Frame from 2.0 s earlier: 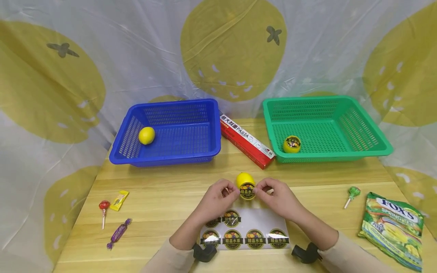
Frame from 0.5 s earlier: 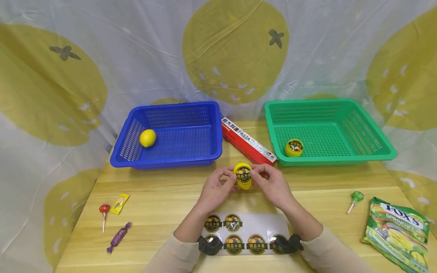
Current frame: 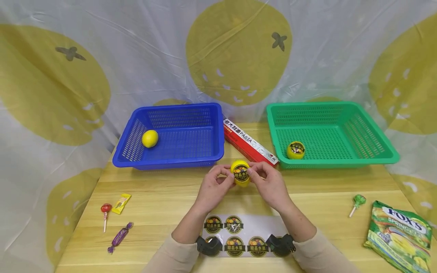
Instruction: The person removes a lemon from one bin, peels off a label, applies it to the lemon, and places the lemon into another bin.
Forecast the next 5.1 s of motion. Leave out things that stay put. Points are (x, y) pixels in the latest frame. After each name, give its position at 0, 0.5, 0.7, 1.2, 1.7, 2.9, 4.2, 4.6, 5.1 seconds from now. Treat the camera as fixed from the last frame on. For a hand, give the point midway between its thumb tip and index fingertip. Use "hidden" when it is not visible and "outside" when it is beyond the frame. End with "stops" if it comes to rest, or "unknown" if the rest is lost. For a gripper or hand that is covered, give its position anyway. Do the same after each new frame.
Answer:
yellow lemon: (240, 172) (241, 174) (240, 173) (248, 176) (248, 178) (240, 179) (243, 178) stops
round black and gold sticker: (241, 174) (241, 174) (241, 174) (255, 176) (250, 180) (241, 178) stops
left hand: (229, 178) (230, 179) (231, 178) (236, 182) (234, 181) (230, 169) (238, 180) stops
right hand: (244, 172) (245, 172) (244, 170) (240, 170) (249, 164) (240, 170) (248, 168) (280, 170) (325, 157)

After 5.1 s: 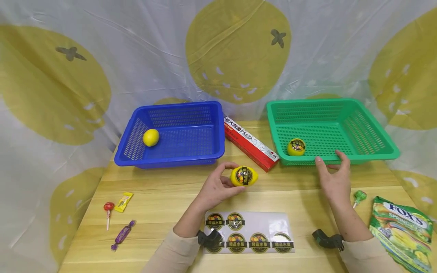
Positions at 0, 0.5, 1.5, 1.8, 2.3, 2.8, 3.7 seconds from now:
yellow lemon: (244, 177) (254, 167) (295, 146) (290, 150) (291, 139) stops
round black and gold sticker: (244, 176) (252, 166) (296, 144) hidden hidden hidden hidden
left hand: (237, 179) (248, 169) (290, 145) (286, 145) (257, 168) (192, 149) (147, 131)
right hand: (326, 154) (325, 153) (324, 154) (324, 154) (314, 156) (246, 158) (210, 144)

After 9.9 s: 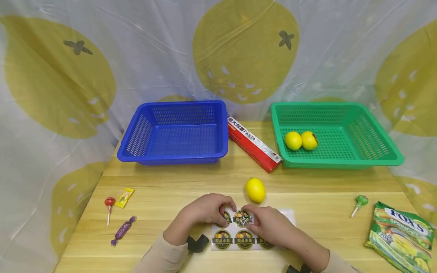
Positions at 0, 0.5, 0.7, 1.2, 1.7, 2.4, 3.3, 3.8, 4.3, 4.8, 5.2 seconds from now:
yellow lemon: (255, 190) (255, 190) (255, 190) (255, 190) (255, 190) (255, 190) (255, 190) (256, 191) (251, 182) (241, 172) (236, 172)
round black and gold sticker: (242, 218) (242, 220) (242, 221) (248, 209) (249, 198) (256, 184) (256, 185) (254, 186) (251, 179) (241, 172) (236, 174)
left hand: (226, 220) (226, 221) (226, 220) (236, 209) (235, 201) (244, 190) (243, 193) (243, 192) (237, 185) (227, 176) (230, 170)
right hand: (239, 220) (240, 220) (241, 217) (248, 209) (252, 202) (260, 184) (258, 185) (256, 186) (254, 181) (245, 173) (242, 172)

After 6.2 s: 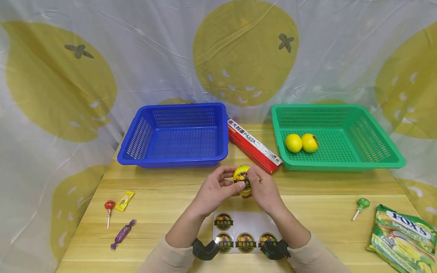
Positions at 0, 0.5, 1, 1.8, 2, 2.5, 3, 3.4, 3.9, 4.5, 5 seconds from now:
yellow lemon: (244, 180) (238, 185) (239, 186) (246, 175) (249, 176) (246, 175) (242, 172) (240, 172) (239, 174) (241, 178) (270, 158)
round black and gold sticker: (242, 180) (237, 188) (239, 189) (248, 177) (251, 177) (248, 177) (244, 172) (242, 173) (238, 176) (241, 180) (269, 159)
left hand: (237, 177) (235, 175) (236, 176) (239, 178) (240, 180) (239, 177) (234, 171) (237, 171) (236, 174) (239, 179) (268, 159)
right hand: (240, 168) (235, 175) (236, 177) (242, 169) (241, 170) (250, 165) (242, 170) (242, 170) (285, 179) (341, 160) (340, 159)

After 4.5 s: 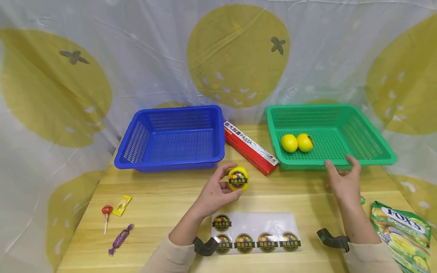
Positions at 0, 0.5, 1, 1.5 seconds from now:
yellow lemon: (238, 179) (266, 158) (295, 142) (293, 147)
round black and gold sticker: (238, 180) (265, 159) (296, 142) (294, 147)
left hand: (236, 179) (264, 159) (293, 142) (290, 147)

